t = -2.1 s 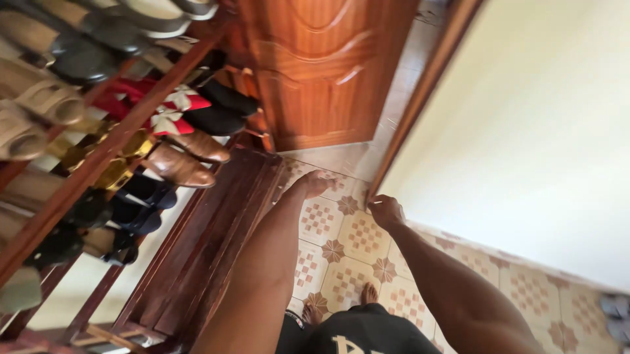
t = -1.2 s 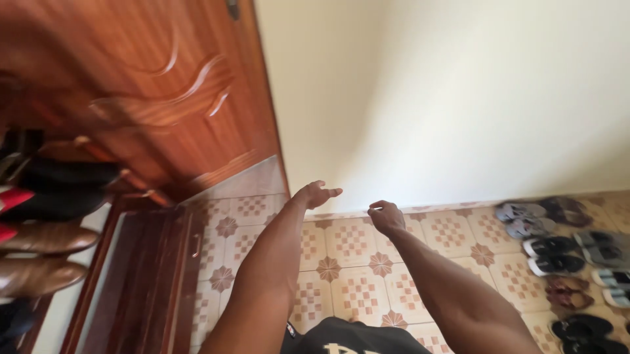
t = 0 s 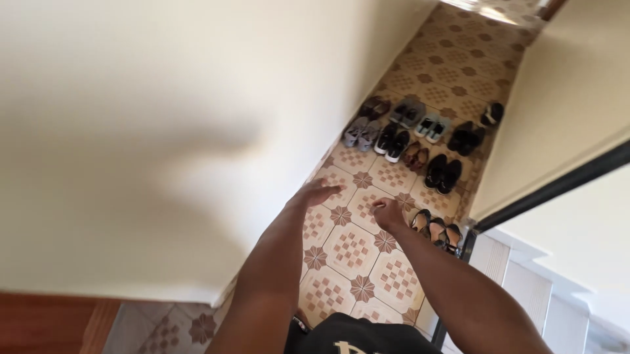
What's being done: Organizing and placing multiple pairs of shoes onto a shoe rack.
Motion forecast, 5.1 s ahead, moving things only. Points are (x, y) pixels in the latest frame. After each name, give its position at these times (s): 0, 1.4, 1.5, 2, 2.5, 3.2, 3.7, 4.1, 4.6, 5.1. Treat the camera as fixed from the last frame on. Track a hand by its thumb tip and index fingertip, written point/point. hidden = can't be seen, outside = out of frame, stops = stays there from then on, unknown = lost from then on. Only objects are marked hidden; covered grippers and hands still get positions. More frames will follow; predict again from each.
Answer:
black peep-toe flat shoe with bow: (420, 222) (420, 222) (420, 222) (420, 222) (420, 222) (420, 222) (420, 222) (420, 222) (420, 222) (430, 202)
left hand: (344, 186)/(325, 178) (396, 151)/(383, 148) (403, 148)/(385, 144) (420, 150)/(402, 146) (444, 160)/(424, 163) (460, 187)/(438, 188) (455, 203)/(430, 202) (440, 203)/(421, 203) (436, 201)/(419, 199) (432, 203)/(414, 201)
right hand: (371, 204)/(373, 203) (421, 176)/(422, 176) (426, 175)/(427, 175) (441, 179)/(441, 179) (460, 189)/(459, 189) (495, 207)/(492, 210) (495, 212)/(504, 208) (473, 202)/(474, 199) (456, 191)/(460, 187) (447, 180)/(453, 171)

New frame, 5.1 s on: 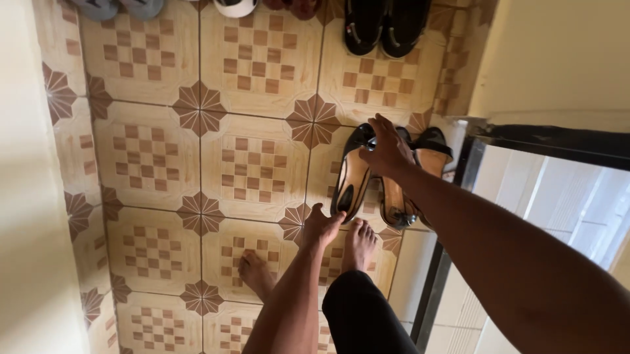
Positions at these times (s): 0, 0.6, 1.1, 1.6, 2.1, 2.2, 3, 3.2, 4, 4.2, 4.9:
black peep-toe flat shoe with bow: (352, 175) (343, 183) (337, 262) outside hidden hidden hidden hidden hidden hidden hidden
left hand: (346, 213)/(318, 205) (325, 224)/(321, 202) (298, 279)/(297, 256) outside outside outside outside outside outside outside outside
right hand: (362, 154)/(372, 120) (368, 156)/(367, 129) (382, 202)/(388, 189) (402, 290)/(397, 275) outside/(400, 324) outside/(389, 353) outside outside outside outside outside

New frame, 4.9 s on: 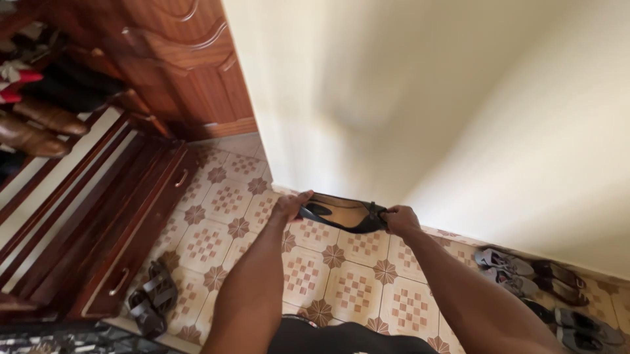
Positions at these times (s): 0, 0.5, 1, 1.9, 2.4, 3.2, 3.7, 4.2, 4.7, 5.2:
black peep-toe flat shoe with bow: (343, 213) (270, 218) (207, 213) (133, 207) (78, 223) outside outside outside outside outside
left hand: (311, 193)/(305, 205) (240, 204)/(240, 220) (177, 212)/(182, 221) (124, 236)/(108, 223) (53, 232)/(65, 240) outside (22, 242)/outside outside outside outside
right hand: (381, 215)/(384, 217) (316, 206)/(320, 207) (259, 194)/(259, 195) (189, 182)/(188, 183) (133, 197)/(149, 199) (82, 225)/(100, 219) (32, 207)/(46, 208) (3, 217)/(24, 216) outside/(3, 234) outside

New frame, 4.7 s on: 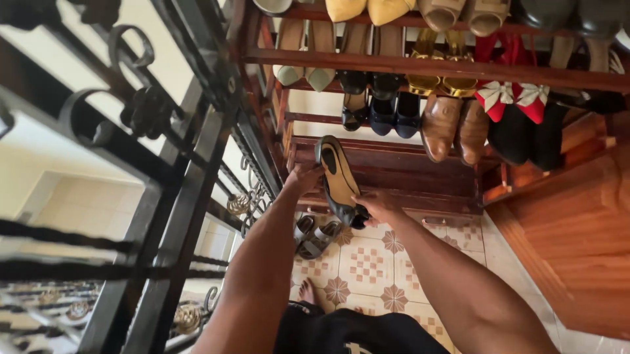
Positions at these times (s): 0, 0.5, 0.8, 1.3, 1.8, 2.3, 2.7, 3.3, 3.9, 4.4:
black peep-toe flat shoe with bow: (341, 182) (330, 154) (329, 142) (336, 124) (342, 108) (348, 105) (348, 101) (351, 105) (348, 100) (348, 100)
left hand: (327, 170)/(326, 172) (314, 164)/(323, 153) (314, 158)/(324, 146) (320, 144)/(333, 131) (341, 111)/(342, 101) (350, 98)/(351, 90) (351, 101)/(343, 86) (349, 107)/(348, 96) (345, 119)/(328, 102) (364, 130)/(355, 107)
right hand: (353, 198)/(357, 203) (338, 165)/(343, 172) (337, 152)/(341, 157) (345, 131)/(348, 135) (351, 96)/(356, 102) (358, 84)/(366, 90) (356, 88)/(367, 79) (362, 100)/(373, 82) (373, 119)/(386, 108) (396, 148)/(409, 137)

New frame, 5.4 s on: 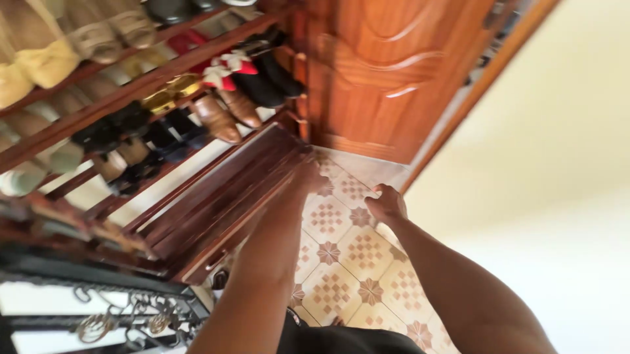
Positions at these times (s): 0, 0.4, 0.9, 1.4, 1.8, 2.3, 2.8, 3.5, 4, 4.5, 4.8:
left hand: (328, 176)/(321, 164) (409, 201)/(399, 181) (484, 272)/(481, 251) (541, 334)/(541, 312) outside/(571, 351) outside outside outside outside outside outside
right hand: (366, 197)/(374, 187) (444, 237)/(457, 231) (517, 338)/(534, 343) outside outside outside outside outside outside outside outside

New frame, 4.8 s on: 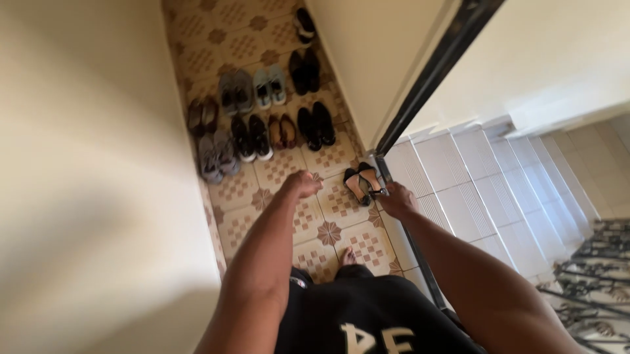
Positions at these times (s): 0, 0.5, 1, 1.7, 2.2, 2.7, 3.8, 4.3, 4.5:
black ankle-strap sandal with tan insole: (356, 187) (356, 187) (356, 187) (356, 187) (356, 187) (359, 170) (346, 213) (374, 230) (399, 243)
left hand: (323, 181)/(308, 177) (332, 151)/(325, 144) (338, 152)/(337, 139) (341, 152)/(337, 141) (346, 154)/(342, 141) (360, 154)/(355, 138) (344, 173)/(348, 172) (368, 183)/(369, 179) (402, 190)/(403, 187)
right hand: (375, 194)/(386, 184) (374, 194)/(388, 191) (363, 186)/(379, 185) (380, 178)/(390, 177) (377, 173)/(385, 175) (377, 164)/(389, 171) (380, 209)/(384, 206) (415, 254)/(426, 246) (444, 283)/(456, 274)

